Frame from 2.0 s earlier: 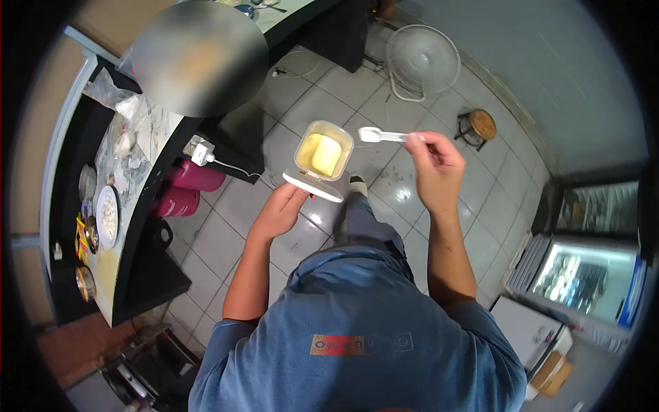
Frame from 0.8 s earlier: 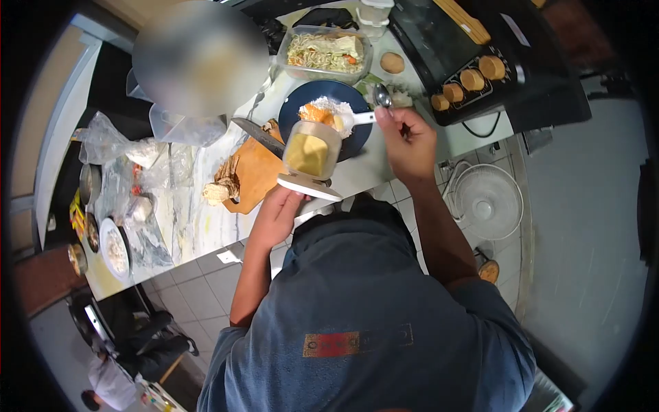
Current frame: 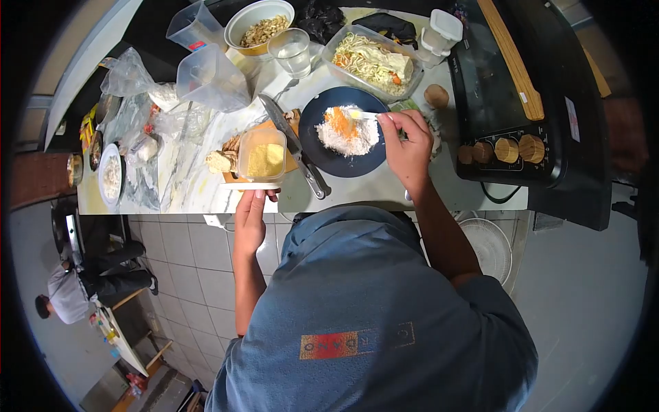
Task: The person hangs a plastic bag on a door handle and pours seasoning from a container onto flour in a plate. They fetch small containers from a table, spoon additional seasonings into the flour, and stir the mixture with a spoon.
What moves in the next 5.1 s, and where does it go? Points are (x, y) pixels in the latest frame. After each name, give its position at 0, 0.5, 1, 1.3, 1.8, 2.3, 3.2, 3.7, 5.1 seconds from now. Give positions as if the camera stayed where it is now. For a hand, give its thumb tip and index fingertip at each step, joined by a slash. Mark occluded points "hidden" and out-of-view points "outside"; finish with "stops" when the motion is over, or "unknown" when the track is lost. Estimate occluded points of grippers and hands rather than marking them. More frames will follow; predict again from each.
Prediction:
white-lidded container of yellow seasoning: (262, 158) (270, 164) (324, 164) (337, 160) (304, 150) (274, 149) (265, 126) (214, 137) (187, 153)
small white measuring spoon: (366, 115) (368, 122) (346, 159) (353, 157) (372, 120) (370, 109) (380, 114) (397, 125) (480, 153)
left hand: (259, 189)/(273, 192) (269, 200)/(282, 200) (312, 199)/(317, 192) (329, 197)/(336, 189) (299, 185)/(308, 185) (270, 183)/(283, 185) (244, 138)/(260, 160) (201, 158)/(218, 155) (446, 29)/(439, 39)
right hand: (384, 119)/(387, 117) (385, 133)/(389, 129) (363, 155)/(370, 151) (363, 154)/(369, 149) (395, 120)/(400, 120) (390, 113)/(395, 111) (400, 119)/(402, 124) (416, 131)/(416, 135) (490, 167)/(492, 169)

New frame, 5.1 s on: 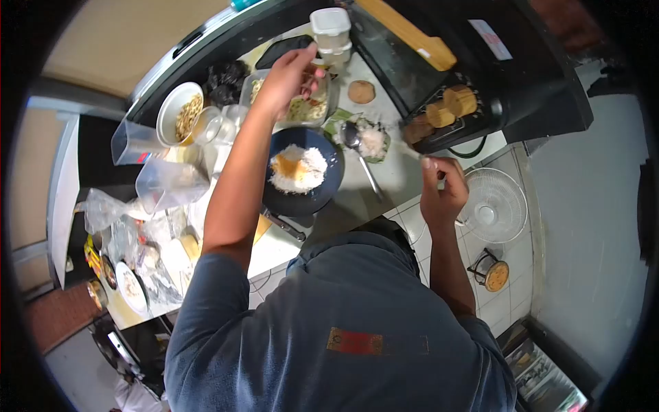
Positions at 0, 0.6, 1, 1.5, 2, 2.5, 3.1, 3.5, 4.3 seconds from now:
small white measuring spoon: (410, 152) (429, 146) (391, 128) (284, 179) (286, 191) (284, 204) (281, 194) (278, 188) (268, 206)
white-lidded container of brown seasoning: (331, 27) (334, 22) (281, 90) (287, 184) (284, 195) (288, 204) (288, 212) (261, 219) (271, 212)
left hand: (313, 48)/(317, 58) (338, 22)/(345, 34) (280, 113)/(290, 122) (271, 222)/(280, 223) (276, 233)/(281, 225) (268, 241)/(275, 242) (270, 248)/(279, 246) (249, 255)/(259, 251) (255, 249)/(263, 246)
right hand: (428, 161)/(431, 162) (446, 155)/(449, 151) (409, 134)/(411, 130) (294, 181)/(299, 174) (294, 187)/(296, 177) (299, 202)/(297, 196) (286, 202)/(285, 195) (288, 175)/(289, 168) (284, 197)/(283, 191)

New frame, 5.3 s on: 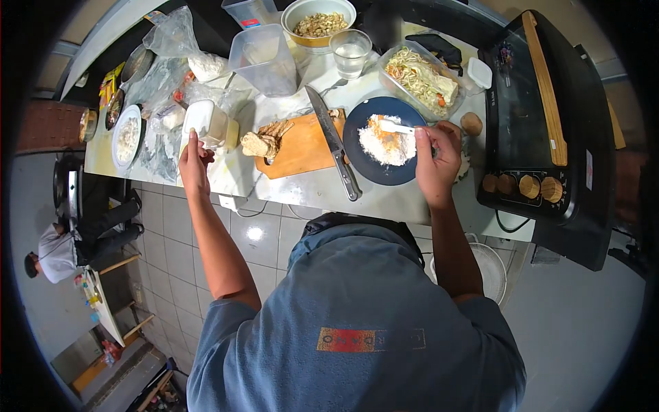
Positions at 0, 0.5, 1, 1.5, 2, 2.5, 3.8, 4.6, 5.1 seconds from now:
small white measuring spoon: (397, 128) (408, 131) (490, 154) (510, 204) (513, 214) (488, 189) (405, 139) (421, 126) (391, 123)
white-lidded container of white seasoning: (477, 75) (477, 75) (477, 75) (477, 75) (492, 71) (474, 58) (390, 140) (347, 136) (315, 143)
left hand: (192, 134)/(202, 147) (181, 142)/(198, 148) (369, 66)/(370, 74) (498, 75)/(494, 88) (494, 74)/(492, 80) (464, 63)/(460, 77) (362, 159)/(370, 170) (321, 159)/(332, 165) (290, 159)/(299, 174)
right hand: (417, 134)/(421, 130) (426, 139)/(428, 136) (501, 166)/(504, 167) (516, 214)/(519, 211) (519, 223)/(522, 219) (498, 199)/(500, 197) (421, 137)/(427, 137) (431, 142)/(439, 134) (413, 127)/(412, 129)

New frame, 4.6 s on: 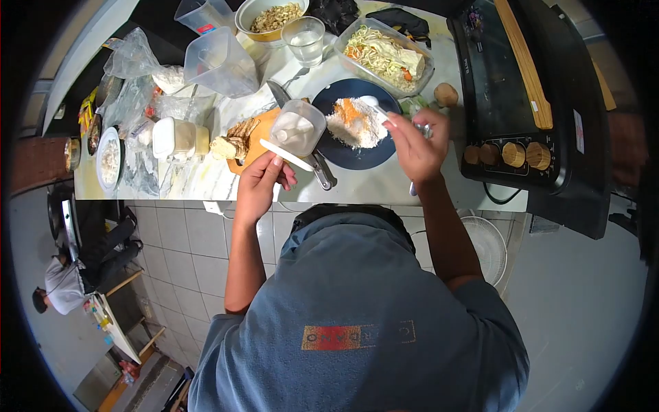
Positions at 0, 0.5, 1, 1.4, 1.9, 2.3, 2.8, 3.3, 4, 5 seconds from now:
white-lidded container of yellow seasoning: (201, 141) (201, 141) (201, 141) (201, 141) (201, 141) (201, 141) (201, 141) (201, 141) (201, 162) (194, 137)
small white measuring spoon: (377, 108) (343, 109) (264, 130) (234, 145) (249, 142) (246, 138) (230, 145) (223, 139) (180, 162) hidden
white-lidded container of brown seasoning: (173, 138) (173, 138) (173, 138) (173, 138) (173, 138) (177, 141) (148, 162) stops
white-lidded container of white seasoning: (297, 131) (273, 140) (227, 170) (179, 201) (161, 167) stops
left hand: (278, 158)/(291, 162) (246, 163)/(258, 176) (201, 197)/(214, 204) (161, 228)/(178, 234) (153, 190)/(155, 195) (159, 168)/(170, 170) (134, 184)/(146, 181) (177, 174)/(186, 177) (187, 189)/(195, 190) (194, 172)/(199, 178)
right hand: (390, 123)/(397, 114) (368, 110)/(368, 113) (284, 121)/(286, 121) (246, 136)/(250, 136) (263, 135)/(266, 135) (261, 132)/(263, 131) (242, 136)/(245, 135) (232, 129)/(236, 128) (180, 160)/(181, 151) (290, 120)/(296, 118)

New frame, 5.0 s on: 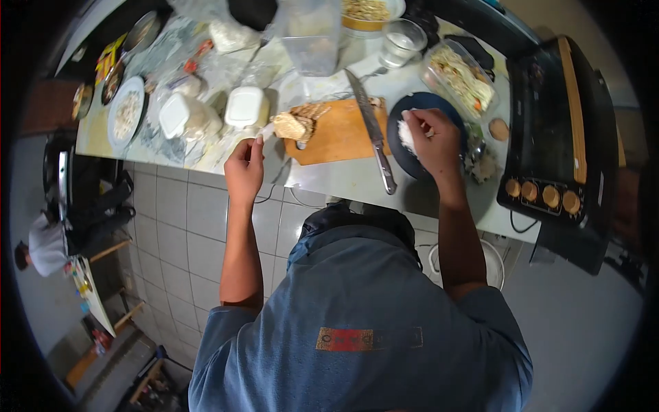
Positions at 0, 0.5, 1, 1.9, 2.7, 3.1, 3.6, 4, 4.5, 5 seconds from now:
clear glass mug of water: (402, 42) (402, 42) (402, 42) (403, 35) (404, 37) (416, 53) (401, 51) (400, 43) (400, 45) (400, 50)
metal tablespoon: (470, 175) (470, 175) (470, 175) (471, 165) (465, 165) (468, 167) (485, 163) (487, 153) (475, 153) (465, 133)
left hand: (261, 140)/(261, 149) (410, 125)/(399, 137) (423, 141)/(418, 150) (426, 55)/(403, 29) (427, 58)/(415, 29) (443, 82)/(428, 41) (431, 78)/(408, 42) (425, 65)/(403, 34) (423, 67)/(402, 38) (404, 87)/(374, 55)
right hand: (409, 115)/(412, 115) (494, 174)/(497, 179) (491, 180)/(493, 186) (480, 177)/(482, 186) (471, 178)/(474, 185) (475, 180)/(478, 187) (499, 182)/(496, 184) (517, 179)/(514, 178) (516, 166)/(506, 163) (501, 145)/(492, 142)

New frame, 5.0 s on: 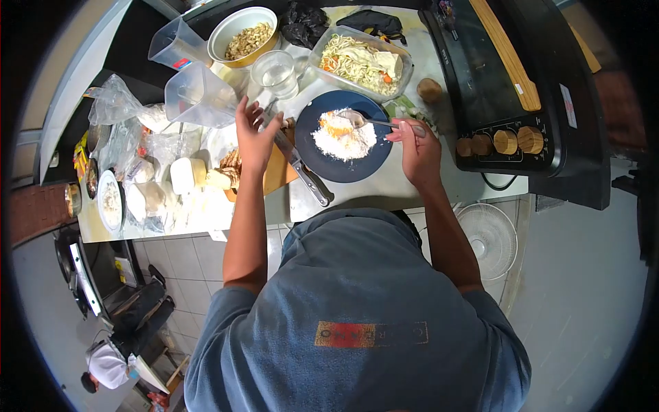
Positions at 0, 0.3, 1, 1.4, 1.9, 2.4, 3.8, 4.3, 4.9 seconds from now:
metal tablespoon: (378, 123) (374, 134) (371, 140) (371, 136) (376, 127) (362, 118) (381, 141) (352, 147) (289, 163)
left hand: (281, 116)/(247, 99) (278, 145)/(265, 132) (285, 146)/(282, 139) (286, 151)/(283, 143) (283, 158)/(280, 152) (278, 169)/(275, 164) (274, 181)/(279, 183) (181, 221)/(177, 225) (160, 218)/(166, 219)
right hand: (404, 124)/(396, 125) (397, 142)/(390, 138) (397, 146)/(391, 141) (399, 144)/(395, 139) (398, 136)/(392, 131) (385, 122)/(379, 118) (405, 145)/(405, 145) (359, 155)/(366, 145) (178, 218)/(184, 209)

